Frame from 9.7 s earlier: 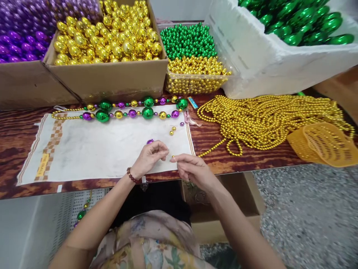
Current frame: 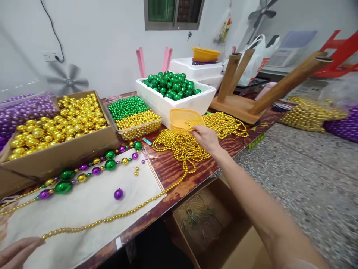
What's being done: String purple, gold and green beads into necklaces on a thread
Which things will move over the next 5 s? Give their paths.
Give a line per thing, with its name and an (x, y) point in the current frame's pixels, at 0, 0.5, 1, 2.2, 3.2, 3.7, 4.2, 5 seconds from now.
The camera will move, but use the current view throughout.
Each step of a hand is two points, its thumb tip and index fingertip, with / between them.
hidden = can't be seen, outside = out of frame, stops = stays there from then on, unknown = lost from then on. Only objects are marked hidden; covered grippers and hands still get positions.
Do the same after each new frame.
orange plastic basket: (186, 121) (150, 113) (145, 114) (143, 121) stops
long gold bead strand: hidden hidden (124, 208) (134, 208) (129, 207) (97, 228) (101, 226) (89, 240)
right hand: (192, 131)/(190, 129) (157, 118)/(156, 119) (152, 118)/(151, 113) (55, 222)/(58, 232) (54, 247)/(58, 244) (124, 213)/(123, 214) (131, 212)/(133, 209) (109, 225)/(112, 223)

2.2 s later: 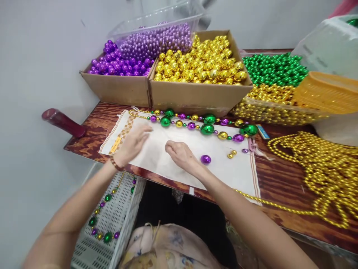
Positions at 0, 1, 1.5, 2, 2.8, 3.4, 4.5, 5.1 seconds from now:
long gold bead strand: (268, 204) (237, 189) (190, 174) (194, 176) (177, 174) (174, 178) (199, 190) (198, 191)
left hand: (148, 134)/(152, 131) (162, 157)/(158, 159) (137, 154)/(136, 152) (145, 156)/(143, 159) (142, 160)/(141, 160) (138, 163)/(138, 163) (142, 161)/(141, 167) (140, 157)/(144, 155)
right hand: (168, 146)/(166, 153) (162, 160)/(161, 159) (214, 184)/(209, 182) (220, 188)/(218, 186) (192, 178)/(192, 178) (189, 181)/(188, 184) (142, 166)/(142, 164) (146, 166)/(146, 165)

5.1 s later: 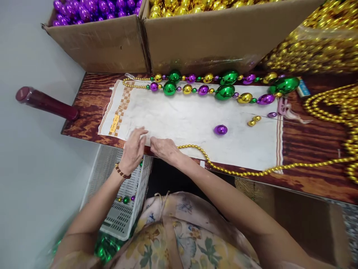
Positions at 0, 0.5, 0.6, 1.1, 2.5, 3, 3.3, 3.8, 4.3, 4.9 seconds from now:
long gold bead strand: (213, 164) (213, 165) (215, 165) (191, 158) (180, 159) (179, 161) (178, 161) (179, 160) (179, 161) (175, 160)
left hand: (144, 136)/(147, 133) (153, 144)/(148, 148) (152, 144)/(147, 148) (140, 143)/(137, 144) (127, 144)/(128, 145) (125, 147)/(126, 148) (124, 148)/(123, 147) (123, 148)/(122, 147) (124, 148)/(123, 147) (125, 147)/(125, 148)
right hand: (152, 144)/(152, 143) (154, 146)/(157, 143) (171, 146)/(171, 142) (221, 167)/(220, 168) (205, 168)/(204, 165) (205, 167)/(204, 166) (207, 167)/(205, 168) (205, 166)/(204, 167) (205, 167)/(202, 166) (202, 167)/(202, 167)

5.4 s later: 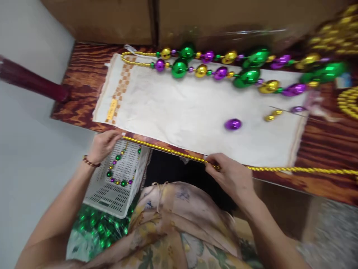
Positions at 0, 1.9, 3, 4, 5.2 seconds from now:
long gold bead strand: (179, 154) (169, 150) (187, 154) outside (329, 183)
short gold bead strand: hidden hidden hidden (197, 137) (172, 122)
left hand: (121, 136)/(122, 135) (124, 135)/(123, 136) (122, 137)/(120, 136) (164, 122)/(167, 117) (217, 138)/(208, 138)
right hand: (209, 162)/(208, 162) (206, 162)/(207, 162) (210, 163)/(207, 161) (239, 150)/(232, 150) (299, 157)/(290, 156)

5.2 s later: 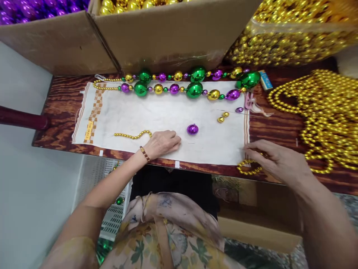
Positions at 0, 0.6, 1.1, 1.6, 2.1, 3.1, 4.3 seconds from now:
long gold bead strand: (251, 169) (227, 162) stops
short gold bead strand: (140, 134) (143, 134) (149, 133) (150, 133) (152, 135) (155, 138) (156, 138)
left hand: (178, 143)/(173, 144) (183, 146)/(180, 145) (116, 136)/(117, 131) (115, 136)/(117, 134) (119, 135)/(120, 134) (130, 134)/(131, 132) (138, 135)/(138, 133)
right hand: (243, 149)/(240, 149) (190, 147)/(188, 145) (192, 149)/(192, 148) stops

